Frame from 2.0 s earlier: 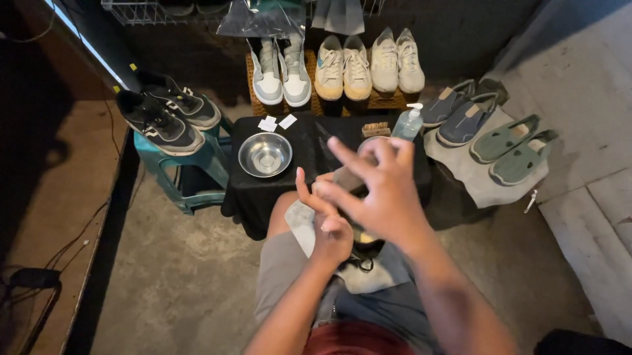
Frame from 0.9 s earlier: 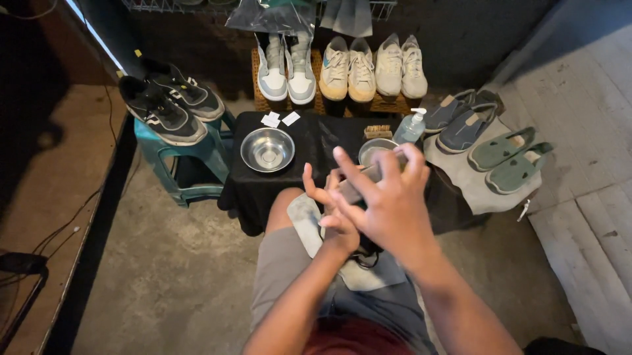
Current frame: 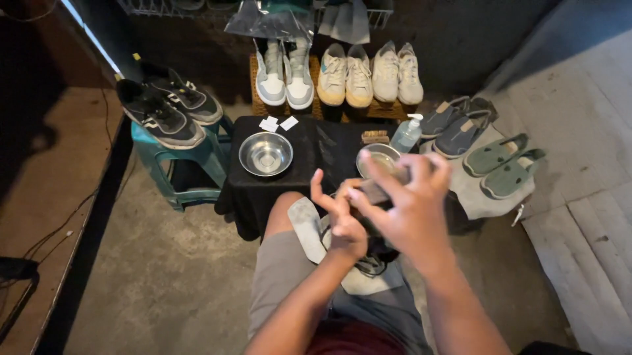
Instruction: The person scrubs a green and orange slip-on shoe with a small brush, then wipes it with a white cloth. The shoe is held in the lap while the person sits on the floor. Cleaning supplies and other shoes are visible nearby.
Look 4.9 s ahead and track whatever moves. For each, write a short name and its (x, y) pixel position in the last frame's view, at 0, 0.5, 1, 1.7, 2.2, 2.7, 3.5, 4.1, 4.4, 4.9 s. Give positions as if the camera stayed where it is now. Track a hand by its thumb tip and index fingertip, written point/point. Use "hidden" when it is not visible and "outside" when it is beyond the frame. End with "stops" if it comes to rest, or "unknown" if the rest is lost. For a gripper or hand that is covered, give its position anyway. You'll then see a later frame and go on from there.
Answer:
green and orange shoe: (373, 237) (378, 211) (378, 227) (381, 198) (377, 214) (379, 193) (373, 199) (378, 192) (370, 199) (375, 195)
small dark-bristled brush: (385, 185) (409, 168) (382, 174) (395, 158) (378, 172) (401, 143) (378, 170) (396, 150) (383, 164) (389, 148)
left hand: (336, 235)/(328, 169) (396, 247)/(341, 157) (402, 203)/(337, 170) (408, 206)/(333, 168) (394, 191)/(325, 171) (404, 206)/(328, 166) (400, 206)/(332, 167) (399, 215)/(327, 179) (396, 214)/(325, 182) (398, 218)/(326, 187)
right hand: (357, 192)/(364, 162) (379, 177)/(394, 141) (357, 191)/(356, 156) (374, 169)/(382, 131) (358, 191)/(357, 158) (380, 158)/(391, 114) (363, 177)/(364, 135) (386, 154)/(388, 117) (369, 170)/(370, 128) (381, 153)/(377, 126)

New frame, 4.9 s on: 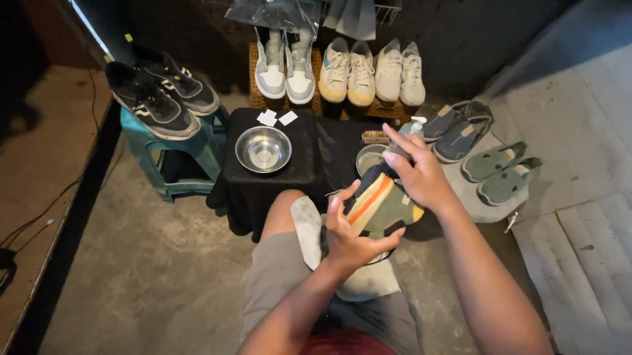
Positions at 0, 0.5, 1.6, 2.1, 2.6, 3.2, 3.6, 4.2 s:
green and orange shoe: (382, 205) (383, 208) (349, 216) (347, 227) (326, 244) (313, 252) (305, 249) (275, 264)
small dark-bristled brush: (397, 155) (394, 159) (380, 175) (345, 175) (331, 195) (315, 198) (323, 203) (278, 217)
left hand: (403, 230)/(332, 195) (402, 232)/(336, 200) (368, 247)/(286, 200) (311, 184)/(309, 154) (279, 219)/(299, 176) (263, 216)/(281, 180) (272, 240)/(275, 180) (229, 264)/(250, 187)
right hand: (389, 160)/(385, 131) (385, 157)/(379, 132) (378, 164)/(364, 141) (334, 179)/(332, 145) (323, 199)/(315, 168) (302, 209)/(300, 174) (315, 206)/(315, 168) (258, 225)/(265, 179)

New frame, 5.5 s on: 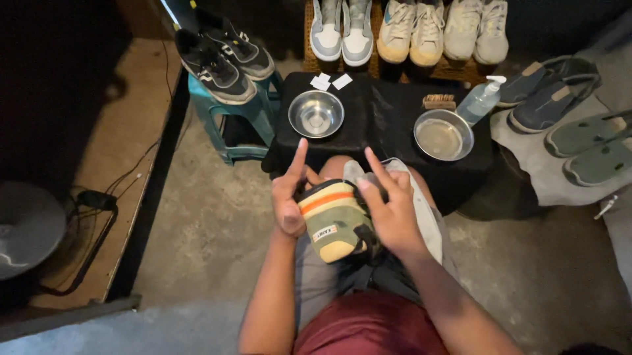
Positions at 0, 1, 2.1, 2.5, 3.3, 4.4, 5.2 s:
green and orange shoe: (335, 221) (347, 221) (370, 227) (376, 229) (369, 225) stops
small dark-bristled brush: (371, 187) (383, 185) (397, 185) (405, 195) (400, 198) (399, 190) (404, 195)
left hand: (283, 219)/(306, 145) (305, 208)/(327, 151) (328, 223)/(352, 158) (327, 225)/(353, 158) (318, 219)/(338, 158) (317, 215)/(336, 156) (311, 218)/(339, 157)
right hand: (364, 187)/(370, 154) (374, 179)/(377, 153) (397, 183)/(398, 156) (401, 192)/(397, 172) (407, 192)/(397, 184) (404, 185)/(395, 174) (412, 191)/(398, 183)

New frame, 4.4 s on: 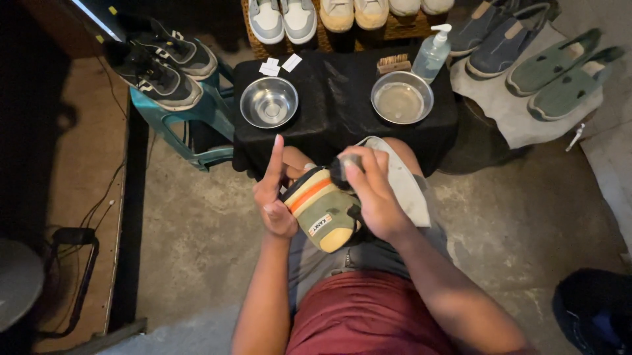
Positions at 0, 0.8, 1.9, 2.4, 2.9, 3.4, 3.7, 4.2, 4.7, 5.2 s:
green and orange shoe: (322, 209) (325, 211) (338, 214) (344, 215) (345, 217) (356, 216) (357, 217) (355, 216) stops
small dark-bristled brush: (346, 170) (356, 172) (358, 166) (357, 174) (357, 174) (376, 171) (384, 173) (372, 183) (359, 183) (369, 170)
left hand: (263, 214)/(277, 146) (256, 219)/(279, 147) (282, 224)/(301, 134) (301, 210)/(316, 124) (302, 218)/(318, 128) (308, 234)/(328, 135) (306, 234)/(330, 136) (307, 227)/(334, 134) (306, 228)/(325, 132) (291, 234)/(318, 139)
right hand: (349, 163)/(340, 153) (361, 167)/(349, 161) (355, 162)/(349, 153) (344, 175)/(342, 163) (343, 172)/(340, 162) (373, 163)/(365, 160) (385, 164)/(373, 161) (367, 177)/(355, 137) (338, 191)/(342, 133) (365, 161)/(352, 133)

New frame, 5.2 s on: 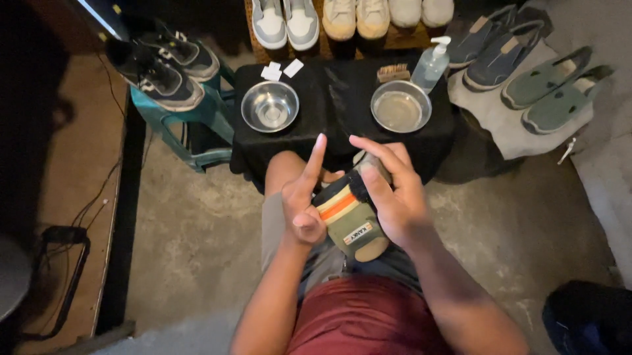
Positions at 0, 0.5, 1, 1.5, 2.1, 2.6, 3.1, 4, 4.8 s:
green and orange shoe: (352, 219) (347, 215) (339, 214) (337, 216) (340, 216) (344, 219) (345, 217) (343, 220) (339, 214)
left hand: (290, 237)/(319, 144) (280, 231)/(311, 142) (266, 227)/(300, 143) (260, 224)/(295, 147) (265, 229)/(294, 138) (278, 230)/(307, 142) (278, 230)/(310, 144) (279, 225)/(305, 140) (261, 226)/(291, 139)
right hand: (364, 167)/(353, 139) (364, 167)/(357, 145) (365, 167)/(353, 155) (371, 170)/(358, 163) (355, 179)/(345, 158) (346, 187)/(343, 160) (365, 171)/(357, 159) (371, 170)/(366, 136) (364, 166)/(363, 145)

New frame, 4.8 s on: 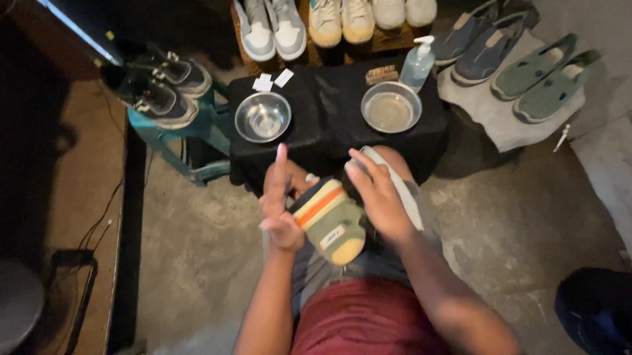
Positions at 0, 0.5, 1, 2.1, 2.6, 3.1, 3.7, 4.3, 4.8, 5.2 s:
green and orange shoe: (330, 220) (331, 220) (334, 228) (343, 236) (341, 230) (351, 211) (356, 223) (365, 216) (349, 217) (340, 227)
small dark-bristled brush: (357, 175) (349, 180) (339, 192) (336, 193) (342, 189) (375, 149) (355, 185) (384, 157) (362, 171) (354, 177)
left hand: (253, 237)/(279, 149) (255, 237)/(282, 150) (282, 232)/(296, 151) (336, 192)/(290, 152) (305, 261)/(289, 150) (299, 266)/(282, 148) (310, 265)/(295, 148) (307, 270)/(295, 145) (275, 265)/(275, 151) (265, 276)/(259, 167)
right hand: (353, 170)/(352, 149) (342, 173)/(340, 139) (317, 209)/(318, 152) (312, 208)/(316, 148) (325, 205)/(319, 151) (352, 154)/(355, 123) (334, 202)/(333, 152) (367, 160)/(368, 133) (356, 167)/(344, 153) (348, 169)/(334, 162)

